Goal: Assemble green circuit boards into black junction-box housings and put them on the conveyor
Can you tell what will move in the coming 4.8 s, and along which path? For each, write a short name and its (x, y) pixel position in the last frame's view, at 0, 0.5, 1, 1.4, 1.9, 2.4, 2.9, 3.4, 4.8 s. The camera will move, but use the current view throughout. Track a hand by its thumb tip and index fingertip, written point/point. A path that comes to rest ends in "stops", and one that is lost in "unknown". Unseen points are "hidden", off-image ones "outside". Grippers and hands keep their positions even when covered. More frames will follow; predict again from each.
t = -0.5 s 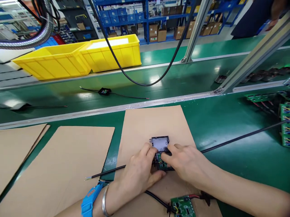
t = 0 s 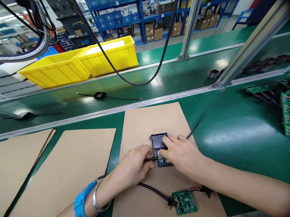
green circuit board with black cables: (163, 159) (163, 158) (163, 158) (163, 159) (161, 159) (166, 157) (168, 156) stops
black junction-box housing: (165, 162) (165, 161) (165, 161) (165, 161) (164, 162) (168, 159) (170, 158) stops
left hand: (152, 164)/(154, 155) (150, 159)/(153, 163) (148, 163)/(148, 164) (150, 159)/(150, 157) (151, 159)/(154, 160) (156, 169)/(164, 164) (164, 169)/(172, 166) (161, 169)/(170, 164) (159, 170)/(172, 165)
right hand: (168, 153)/(166, 156) (168, 152)/(165, 154) (167, 151)/(168, 156) (168, 155)/(166, 154) (159, 158)/(160, 151) (168, 170)/(165, 150) (175, 166)/(167, 153) (186, 153)/(183, 159) unknown

